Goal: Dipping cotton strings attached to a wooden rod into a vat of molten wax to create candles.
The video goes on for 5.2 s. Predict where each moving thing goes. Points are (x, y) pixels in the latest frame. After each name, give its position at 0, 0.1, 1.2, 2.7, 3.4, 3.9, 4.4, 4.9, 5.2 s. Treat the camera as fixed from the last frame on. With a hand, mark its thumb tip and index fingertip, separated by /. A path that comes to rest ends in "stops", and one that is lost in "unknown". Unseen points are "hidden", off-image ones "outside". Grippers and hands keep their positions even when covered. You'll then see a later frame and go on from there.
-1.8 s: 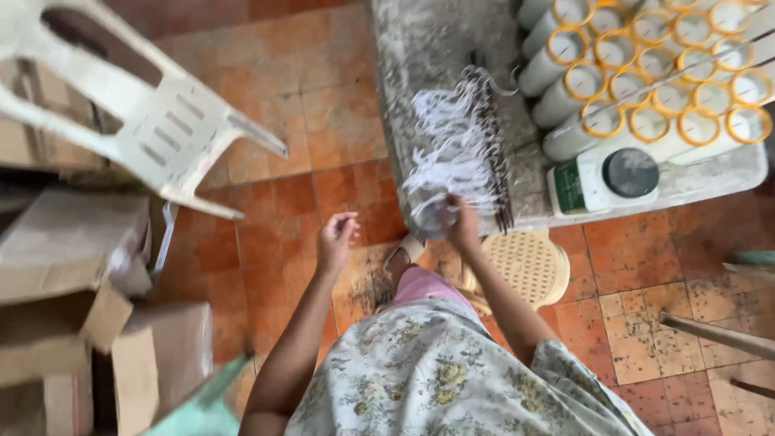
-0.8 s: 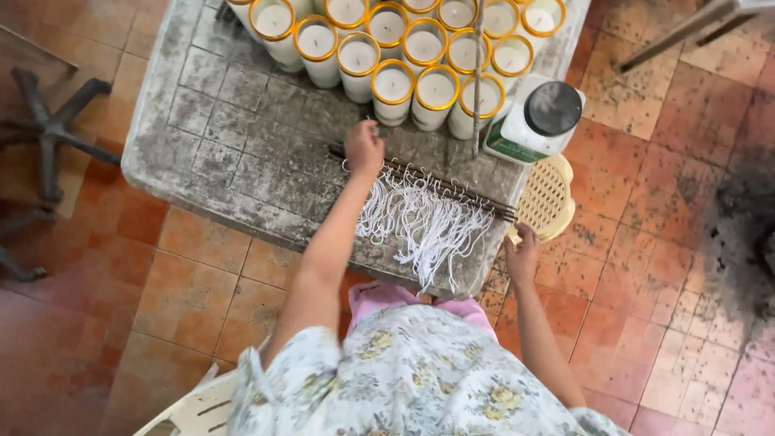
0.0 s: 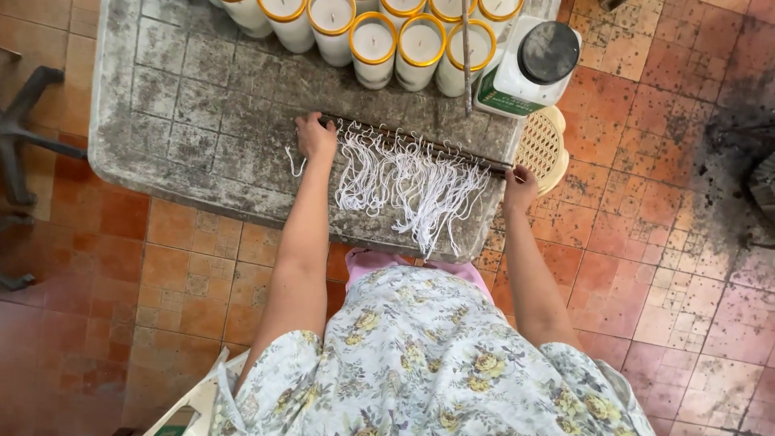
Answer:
wooden rod with white cotton strings: (414, 142) (414, 143) (412, 148) outside outside outside outside outside outside
left hand: (328, 124)/(317, 119) (329, 123)/(317, 118) (302, 111)/(296, 109) outside outside outside outside outside outside
right hand: (508, 171)/(518, 167) (508, 170)/(516, 171) (523, 174)/(529, 176) outside outside (770, 347)/outside outside outside outside

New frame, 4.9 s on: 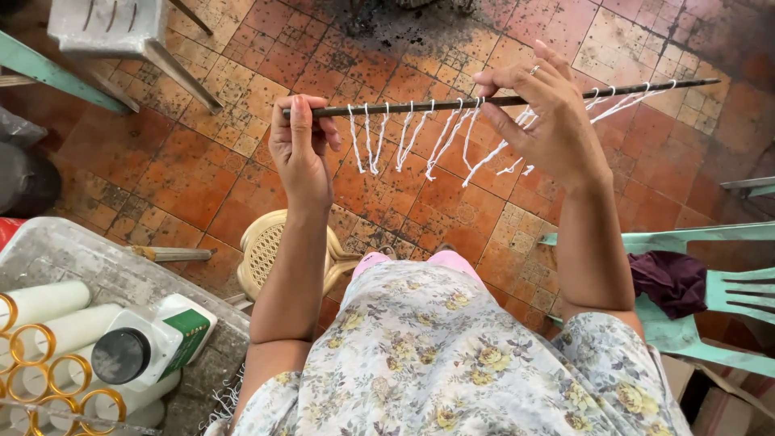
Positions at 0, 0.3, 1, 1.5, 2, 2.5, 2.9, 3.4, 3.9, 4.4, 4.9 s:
wooden rod with white cotton strings: (499, 101) (487, 91) (480, 85) (474, 88) (475, 104) (463, 99) (451, 97) (447, 103) (447, 93) (437, 78) (421, 70)
left hand: (298, 104)/(319, 108) (293, 98)/(313, 105) (297, 93)/(317, 100) (284, 98)/(307, 101) (280, 119)/(305, 121) (261, 125)/(287, 124) (245, 127)/(273, 125) (237, 130)/(265, 132) (232, 126)/(258, 124) (215, 116)/(240, 113) (197, 118)/(223, 115)
right hand: (481, 103)/(478, 81) (492, 93)/(495, 77) (443, 97)/(440, 77) (437, 133)/(441, 125) (394, 149)/(388, 126) (386, 213)/(375, 182) (507, 122)/(508, 108) (500, 99)/(490, 93) (465, 138)/(470, 118) (409, 159)/(414, 160) (474, 124)/(477, 111)

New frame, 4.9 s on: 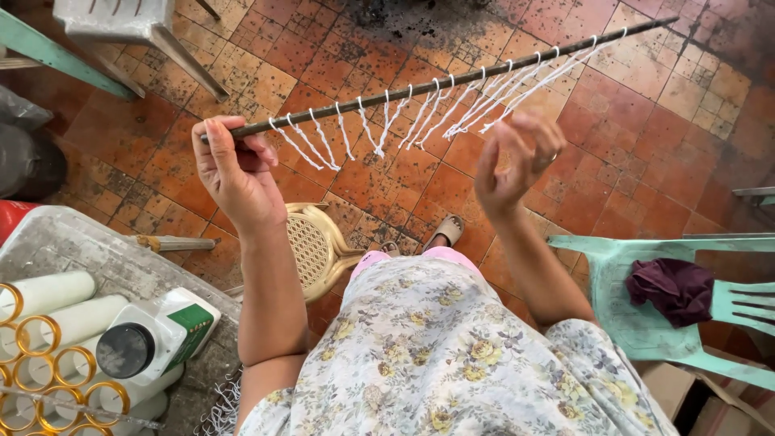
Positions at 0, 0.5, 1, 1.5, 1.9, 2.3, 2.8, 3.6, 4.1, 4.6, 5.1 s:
wooden rod with white cotton strings: (441, 84) (436, 95) (451, 101) (452, 106) (461, 105) (448, 98) (425, 107) (428, 96) (429, 76) (426, 83) (424, 88)
left hand: (208, 128)/(234, 125) (215, 134)/(240, 137) (230, 137)/(257, 134) (224, 142)/(252, 139) (226, 142)/(254, 135) (219, 136)/(247, 133) (202, 137)/(230, 141) (182, 139)/(210, 142) (163, 135)/(198, 130) (187, 126)/(218, 128) (190, 127)/(218, 131)
right hand: (492, 138)/(496, 126) (483, 101)/(454, 91) (441, 146)/(419, 129) (391, 171)/(395, 147) (390, 153)/(400, 154) (409, 208)/(418, 204) (557, 96)/(560, 78) (531, 109)/(550, 96) (457, 131)/(458, 129) (522, 81)/(524, 62) (475, 77)/(477, 58)

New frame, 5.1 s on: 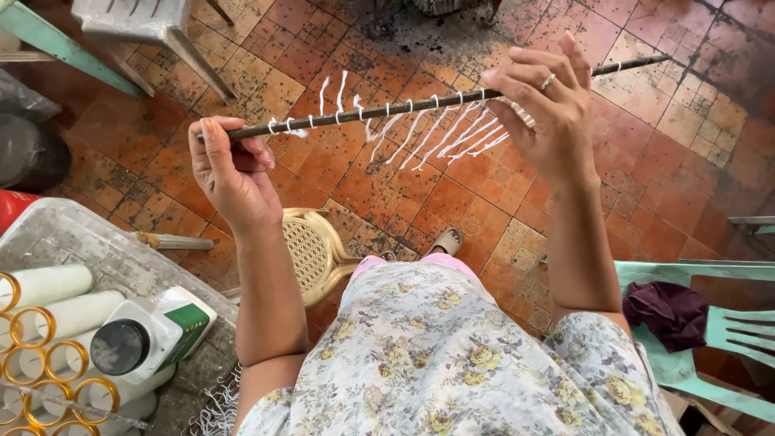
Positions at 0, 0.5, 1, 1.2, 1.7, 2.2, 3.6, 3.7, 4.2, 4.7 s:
wooden rod with white cotton strings: (436, 103) (442, 91) outside outside outside outside outside outside outside outside
left hand: (210, 127)/(236, 133) (226, 110)/(248, 114) outside/(309, 5) outside outside outside outside outside outside outside
right hand: (484, 95)/(487, 78) (480, 93)/(484, 72) (487, 9)/outside outside outside outside outside outside outside outside

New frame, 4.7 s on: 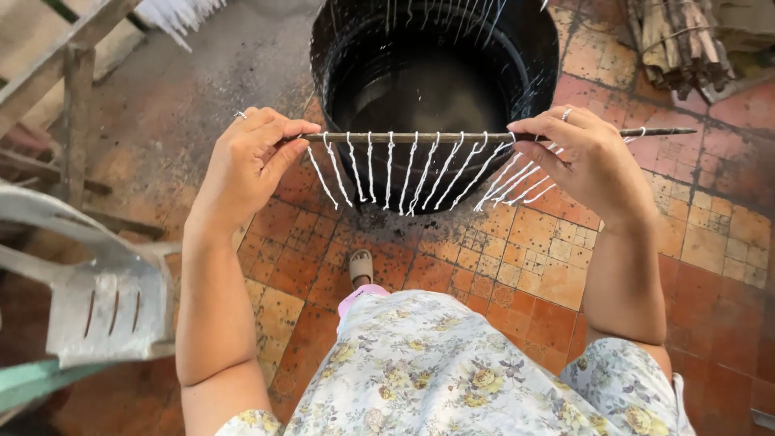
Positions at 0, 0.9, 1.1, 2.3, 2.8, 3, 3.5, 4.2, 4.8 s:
wooden rod with white cotton strings: (466, 137) (442, 0) (444, 10) (413, 137) (421, 79) (428, 61) (425, 90) (421, 92) (419, 94)
left hand: (305, 143)/(316, 128) (408, 11)/outside (415, 18)/(411, 11) (395, 140)/(393, 138) (403, 79)/(401, 78) (407, 60)/(405, 59) (405, 92)/(403, 90) (401, 92)/(399, 90) (399, 98)/(398, 95)
right hand: (521, 148)/(513, 129) (475, 9)/outside (475, 15)/(474, 6) (432, 138)/(434, 135) (443, 89)/(447, 84) (453, 68)/(455, 67) (448, 98)/(450, 93) (458, 99)/(456, 92) (455, 92)/(453, 89)

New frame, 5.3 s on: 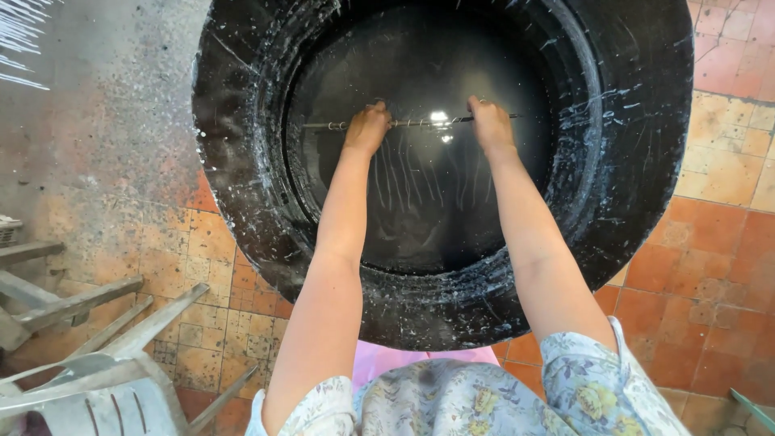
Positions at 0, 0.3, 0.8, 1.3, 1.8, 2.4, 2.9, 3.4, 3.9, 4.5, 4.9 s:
wooden rod with white cotton strings: (418, 122) (419, 125) (439, 127) (442, 133) (468, 185) (497, 219) (563, 314) (644, 371) hidden hidden (617, 332)
left hand: (387, 126)/(384, 124) (390, 130)/(389, 126) (390, 136)/(384, 133) (363, 138)/(357, 131) (290, 188)/(278, 145) outside/(32, 219) (1, 304)/(14, 294) (40, 368)/(44, 346) unknown
right hand: (475, 117)/(472, 110) (479, 127)/(477, 115) (532, 148)/(533, 121) (562, 154)/(563, 133) (637, 185)/(637, 154) (720, 200)/(724, 158) unknown

